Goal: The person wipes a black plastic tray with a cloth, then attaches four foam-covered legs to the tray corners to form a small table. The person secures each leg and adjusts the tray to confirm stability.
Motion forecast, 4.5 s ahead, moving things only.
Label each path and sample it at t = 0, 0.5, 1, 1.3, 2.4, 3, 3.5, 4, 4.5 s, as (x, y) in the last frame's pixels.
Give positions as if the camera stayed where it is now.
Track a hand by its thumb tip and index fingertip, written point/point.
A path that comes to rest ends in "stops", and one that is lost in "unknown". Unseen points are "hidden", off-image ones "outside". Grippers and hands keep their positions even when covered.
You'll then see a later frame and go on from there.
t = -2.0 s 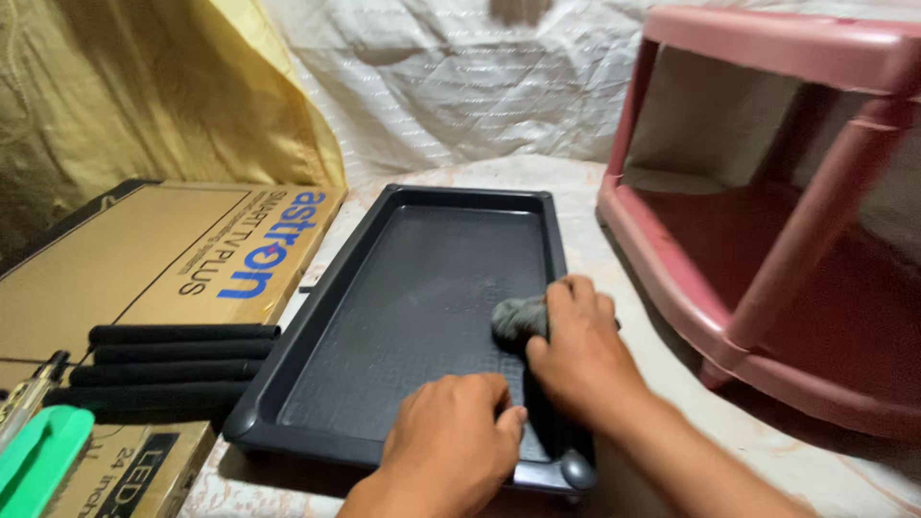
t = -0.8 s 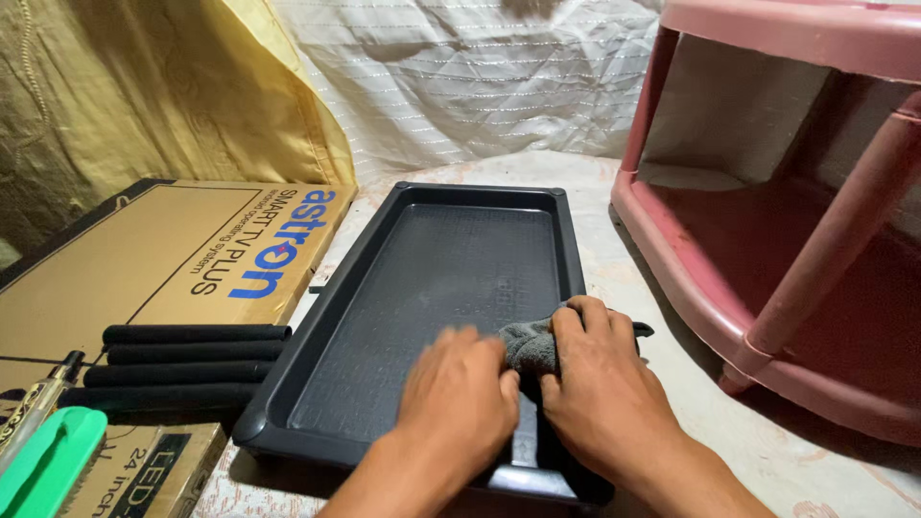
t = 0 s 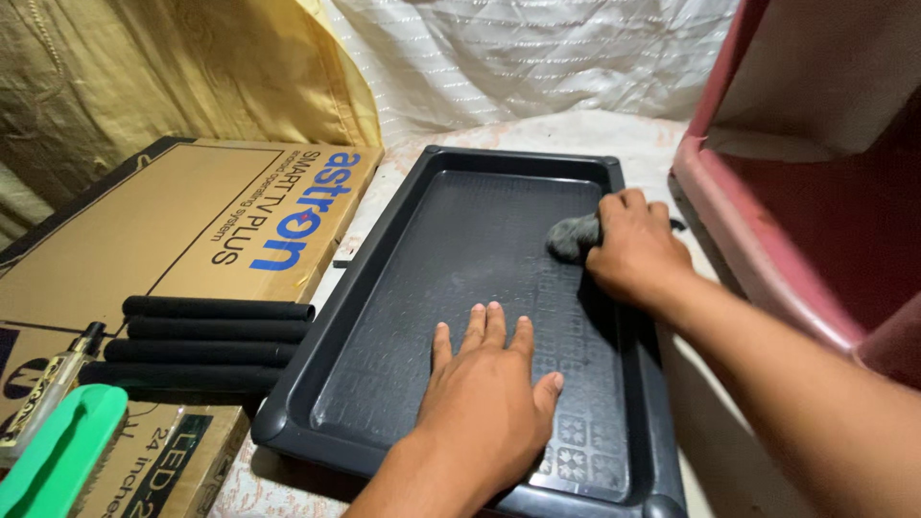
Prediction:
gray and green cloth: (576, 236) (569, 221) (559, 303) (563, 348) (563, 198) (545, 202) (540, 287) (552, 283) (549, 251)
left hand: (553, 379)/(517, 317) (556, 372)/(520, 314) (548, 375)/(515, 319) (536, 382)/(513, 315) (553, 364)/(517, 305) (551, 358)/(517, 301) (538, 370)/(515, 313) (547, 366)/(514, 306) (543, 362)/(509, 306)
right hand: (602, 253)/(605, 217) (578, 226)/(587, 207) (576, 314)/(580, 282) (564, 383)/(587, 335) (569, 187)/(596, 168) (542, 202)/(584, 162) (549, 314)/(576, 256) (562, 304)/(575, 251) (556, 264)/(569, 228)

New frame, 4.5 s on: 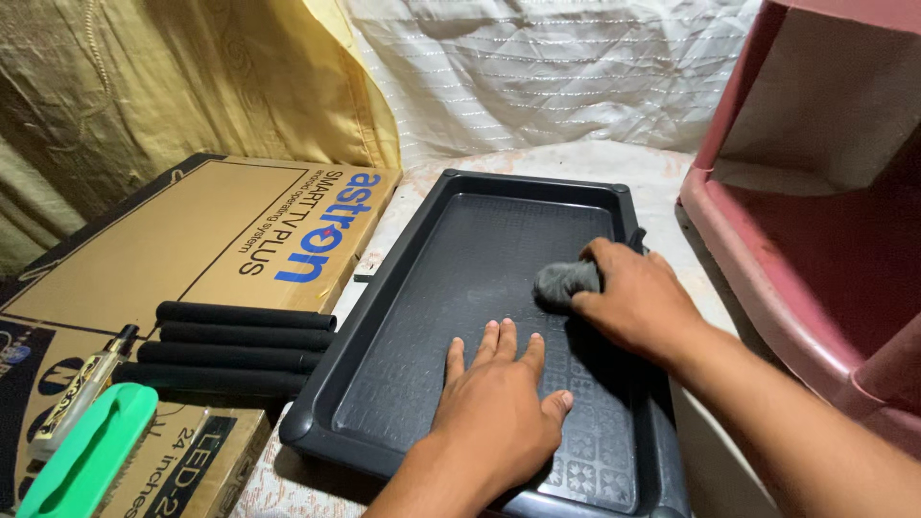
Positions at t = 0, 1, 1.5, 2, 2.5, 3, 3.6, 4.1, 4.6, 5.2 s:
black plastic tray: (499, 319) (499, 319) (499, 319) (510, 322) (524, 312) (518, 322) (549, 429) stops
gray and green cloth: (567, 283) (593, 367) (331, 335) (471, 283) (485, 252) (509, 263) hidden (587, 342) (558, 458) (330, 354)
left hand: (563, 396)/(528, 337) (554, 291)/(604, 300) (373, 219)/(383, 223) (504, 348)/(488, 307) (511, 302)/(495, 278) (480, 285)/(470, 287) (531, 61)/(579, 90) (462, 246)/(507, 264) (461, 265)/(515, 346) (301, 275)/(322, 259)
right hand: (574, 297)/(587, 262) (624, 244)/(587, 270) (636, 325)/(671, 293) (624, 348)/(641, 325) (627, 336)/(628, 343) (638, 329)/(693, 306) (712, 232)/(542, 284) (717, 233)/(688, 223) (531, 360)/(528, 328) (633, 306)/(633, 314)

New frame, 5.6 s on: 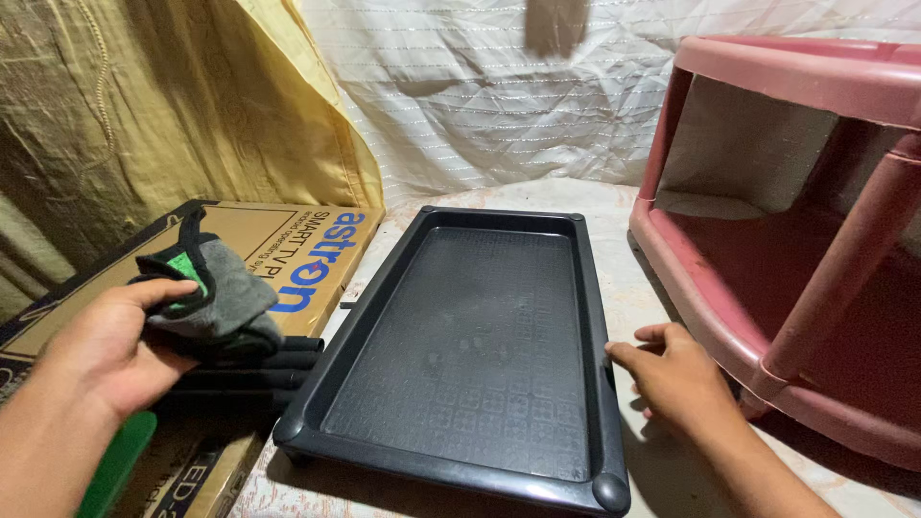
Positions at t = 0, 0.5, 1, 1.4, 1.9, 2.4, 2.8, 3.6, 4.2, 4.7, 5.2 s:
black plastic tray: (475, 338) (457, 335) (463, 320) (462, 289) (438, 274) (391, 243) (355, 258) (387, 263) (367, 285) (342, 300) (344, 346)
gray and green cloth: (213, 295) (264, 292) (324, 254) (318, 276) (240, 336) stops
black foam-covered leg: (230, 400) (230, 400) (230, 400) (230, 400) (230, 400) (230, 400) (230, 400) (230, 400) (230, 400) (230, 400) (177, 426)
left hand: (188, 285)/(206, 282) (258, 292)/(261, 277) (302, 275)/(302, 259) (273, 300)/(291, 276) (271, 279)/(265, 247) (230, 255)/(317, 278) (249, 269)/(287, 265) (212, 222)/(259, 222) (224, 240)/(274, 262) (223, 414)/(243, 393) (238, 437)/(245, 385)
right hand: (611, 345)/(641, 339) (584, 344)/(591, 362) (577, 328)/(578, 362) (581, 334)/(578, 357) (588, 278)/(578, 288) (513, 245)/(502, 251) (470, 243)/(452, 267) (681, 232)/(655, 256) (648, 229)/(627, 242) (634, 222)/(604, 241) (618, 247)/(589, 259)

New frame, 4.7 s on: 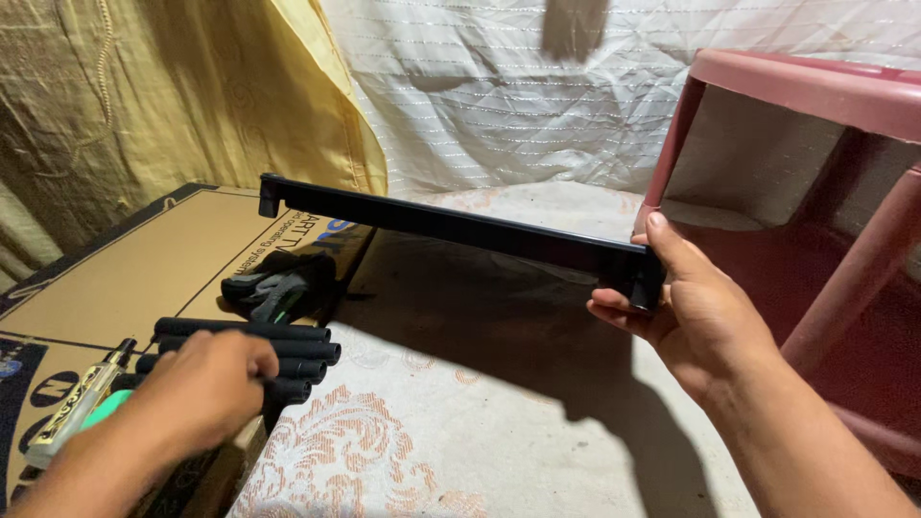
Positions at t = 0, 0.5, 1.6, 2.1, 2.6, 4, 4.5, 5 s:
black foam-covered leg: (216, 387) (220, 395) (518, 421) (616, 421) (616, 421) outside (565, 440) (595, 421)
left hand: (250, 386)/(268, 369) (262, 411)/(271, 361) (514, 374)/(507, 331) (601, 389)/(590, 383) (608, 381)/(611, 385) (452, 438)/(467, 418) (557, 435)/(547, 442) (591, 428)/(582, 436)
right hand: (659, 217)/(628, 236) (647, 236)/(614, 251) (641, 240)/(618, 251) (631, 240)/(610, 260) (627, 236)/(602, 252) (639, 210)/(603, 233) (634, 216)/(601, 232) (640, 210)/(597, 238)

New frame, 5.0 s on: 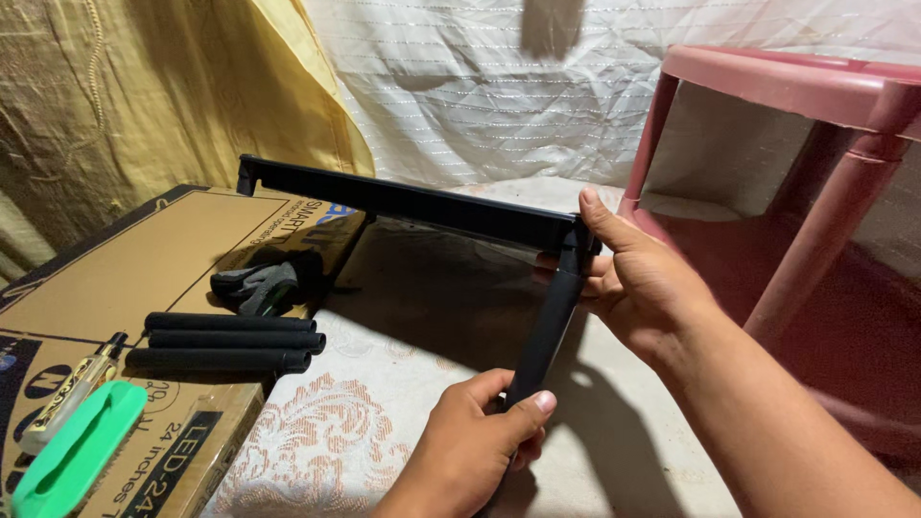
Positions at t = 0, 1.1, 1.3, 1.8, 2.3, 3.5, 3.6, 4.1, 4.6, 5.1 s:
black plastic tray: (417, 206) (413, 201) (413, 194) (408, 198) (410, 196) (415, 188) (421, 188) (445, 193) (444, 213) (438, 212)
black foam-covered leg: (530, 377) (538, 372) (535, 362) (536, 359) (537, 360) (557, 347) (568, 340) (636, 330) (656, 335) (643, 337)
left hand: (549, 401)/(543, 411) (558, 373)/(557, 380) (559, 360)/(560, 377) (561, 357)/(556, 384) (560, 349)/(558, 377) (586, 334)/(577, 364) (580, 335)/(573, 346) (467, 302)/(475, 319) (399, 281)/(413, 293) (366, 286)/(385, 300)
right hand: (592, 195)/(557, 224) (584, 187)/(561, 232) (577, 180)/(558, 223) (574, 193)/(556, 220) (574, 197)/(556, 216) (580, 169)/(559, 196) (590, 170)/(567, 195) (644, 171)/(624, 184) (649, 180)/(625, 207) (618, 185)/(671, 171)

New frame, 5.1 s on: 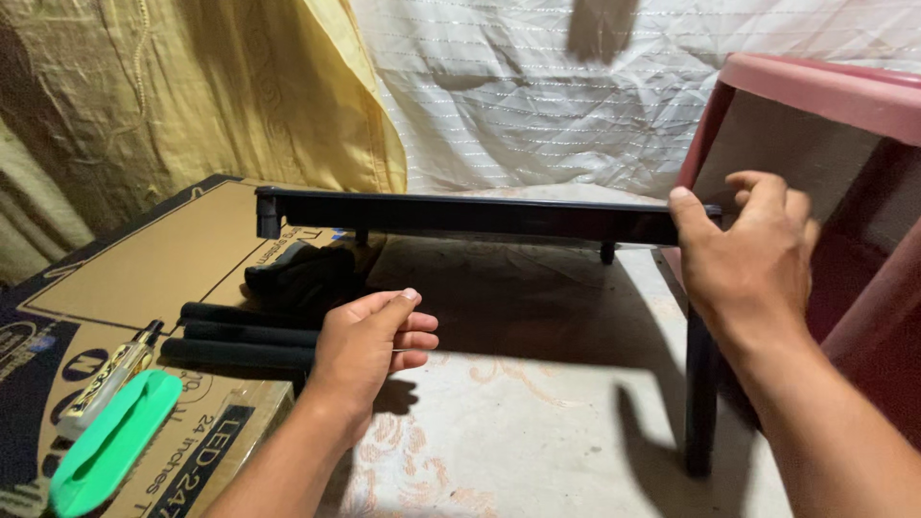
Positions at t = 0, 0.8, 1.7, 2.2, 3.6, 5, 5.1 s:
black plastic tray: (482, 217) (495, 213) stops
black foam-covered leg: (701, 360) (687, 343) (687, 343) (687, 343) (697, 283) (694, 275) (689, 273)
black foam-covered leg: (242, 354) (246, 346) (308, 309) (306, 279) (243, 314) (236, 309) (235, 308)
left hand: (411, 292)/(426, 306) (275, 353)/(295, 336) (339, 326)/(372, 291) (295, 257)/(302, 290) (291, 250)/(295, 275) (286, 229)/(290, 260) (284, 233)/(288, 258)
right hand: (681, 198)/(739, 186) (434, 314)/(446, 339) (397, 277)/(394, 298) (396, 288)/(380, 321) (405, 203)/(380, 178) (402, 213)/(375, 185) (401, 213)/(374, 181)

